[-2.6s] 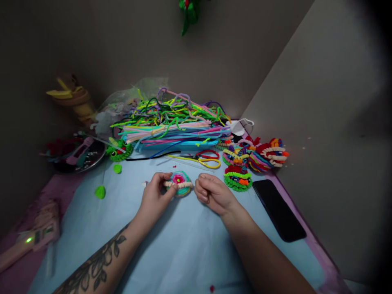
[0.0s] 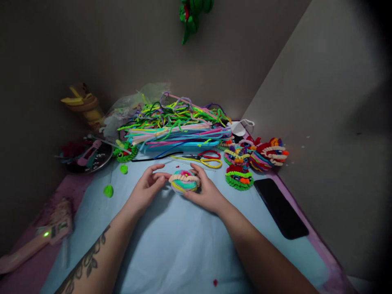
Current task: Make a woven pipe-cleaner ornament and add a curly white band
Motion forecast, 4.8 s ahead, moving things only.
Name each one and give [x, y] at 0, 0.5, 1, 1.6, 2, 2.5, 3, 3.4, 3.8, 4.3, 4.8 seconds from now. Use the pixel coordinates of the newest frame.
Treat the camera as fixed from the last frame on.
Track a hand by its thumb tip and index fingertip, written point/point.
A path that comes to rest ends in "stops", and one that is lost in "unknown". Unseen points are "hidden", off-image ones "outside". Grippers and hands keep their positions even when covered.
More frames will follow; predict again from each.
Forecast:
round woven ornament with curly white band: [184, 181] [181, 179] [179, 178] [181, 181] [183, 176] [181, 177] [179, 179] [180, 178] [175, 181] stops
left hand: [167, 177]/[165, 168] [176, 181]/[175, 171] [177, 181]/[174, 168] [183, 195]/[165, 161] [181, 188]/[168, 162] [179, 185]/[169, 170] [182, 186]/[170, 170] [173, 189]/[170, 176] [158, 182]/[163, 176] [165, 183]/[169, 183] [165, 185]/[167, 182]
right hand: [184, 194]/[190, 164] [181, 190]/[188, 168] [188, 182]/[190, 171] [189, 193]/[191, 168] [188, 191]/[188, 169] [183, 192]/[183, 171] [181, 195]/[181, 173] [188, 187]/[189, 169] [190, 185]/[186, 177] [185, 180]/[181, 180] [182, 184]/[176, 183]

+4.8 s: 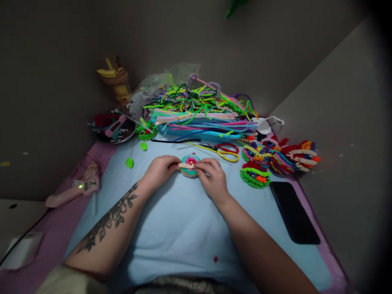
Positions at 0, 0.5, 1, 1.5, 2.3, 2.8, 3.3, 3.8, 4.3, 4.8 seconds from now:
left hand: [180, 166]/[183, 164] [185, 168]/[188, 166] [188, 167]/[190, 166] [187, 167]/[187, 158] [179, 166]/[180, 167] [183, 167]/[182, 167] [184, 168]/[183, 168] [184, 168]/[185, 169] [178, 163]/[183, 160] [173, 159]/[178, 157]
right hand: [198, 168]/[192, 166] [201, 167]/[195, 164] [199, 167]/[195, 166] [199, 168]/[197, 159] [204, 167]/[199, 168] [201, 168]/[193, 167] [197, 169]/[192, 168] [196, 169]/[190, 169] [193, 114]/[188, 114] [163, 109]/[161, 110]

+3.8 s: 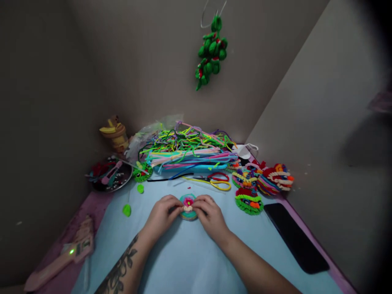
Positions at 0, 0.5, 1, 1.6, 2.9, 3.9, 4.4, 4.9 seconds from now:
lilac pipe cleaner: hidden hidden hidden hidden [124, 148] [142, 206] stops
bundle of straight pastel pipe cleaners: [191, 158] [191, 158] [191, 158] [191, 158] [191, 158] [191, 158] [188, 157] [184, 133]
left hand: [184, 208]/[185, 210] [178, 204]/[182, 200] [172, 200]/[177, 197] [173, 201]/[178, 199] [168, 197]/[173, 196] [181, 210]/[186, 201] [176, 204]/[180, 200] [175, 206]/[179, 201]
right hand: [196, 208]/[190, 209] [186, 159]/[181, 160] [159, 153]/[157, 153] [156, 153]/[156, 151] [126, 148]/[127, 149] [185, 209]/[185, 208] [200, 157]/[191, 150] [194, 138]/[193, 135]

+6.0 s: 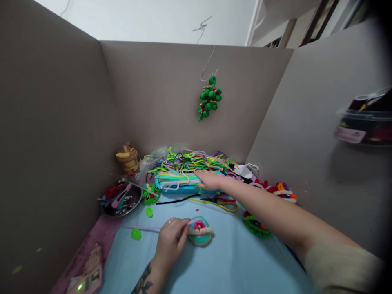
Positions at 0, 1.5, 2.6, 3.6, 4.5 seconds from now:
lilac pipe cleaner: [156, 229] [159, 229] [175, 211] [183, 201] [199, 191]
thin pale winding rod: hidden hidden [208, 175] [200, 183] [205, 180]
left hand: [188, 227]/[192, 224] [188, 222]/[191, 220] [189, 180]/[192, 178] [196, 181]/[198, 182] [211, 188]/[212, 188]
right hand: [199, 183]/[194, 171] [204, 178]/[203, 162] [221, 185]/[217, 186] [210, 188]/[203, 190] [216, 187]/[212, 184]

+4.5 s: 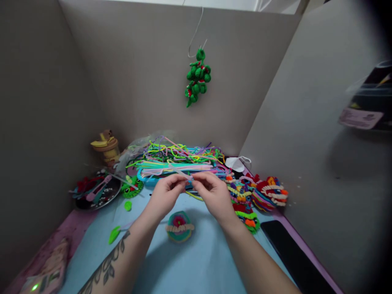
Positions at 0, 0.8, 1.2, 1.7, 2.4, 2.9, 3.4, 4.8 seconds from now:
lilac pipe cleaner: [175, 185] [186, 183] [188, 184] [190, 181] [179, 209] [193, 184] [190, 187] [174, 217]
thin pale winding rod: [183, 174] [178, 176] [180, 177] [185, 175] [184, 175] [180, 178] [180, 183] [179, 179]
left hand: [188, 183]/[191, 182] [189, 179]/[189, 192] [189, 181]/[190, 192] [187, 184]/[194, 183] [193, 184]/[194, 188] [190, 183]/[190, 187] stops
right hand: [194, 181]/[190, 178] [197, 188]/[186, 182] [193, 183]/[193, 187] [195, 182]/[191, 186] [198, 183]/[195, 186] [195, 186]/[192, 182] [191, 190]/[188, 187] [199, 187]/[191, 186]

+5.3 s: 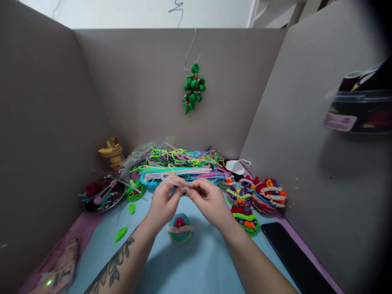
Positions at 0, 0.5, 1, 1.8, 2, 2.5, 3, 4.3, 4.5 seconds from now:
left hand: [184, 186]/[187, 187] [187, 187]/[189, 188] [191, 183]/[189, 190] [186, 186]/[190, 184] [185, 185]/[188, 184] [190, 184]/[190, 186] [186, 181]/[188, 183] [184, 181]/[181, 181] [184, 181]/[182, 182]
right hand: [188, 188]/[186, 191] [195, 184]/[193, 186] [194, 187]/[191, 188] [192, 186]/[191, 192] [194, 183]/[194, 191] [196, 184]/[194, 185] [191, 188]/[190, 185] [194, 189]/[185, 187] [193, 188]/[189, 184]

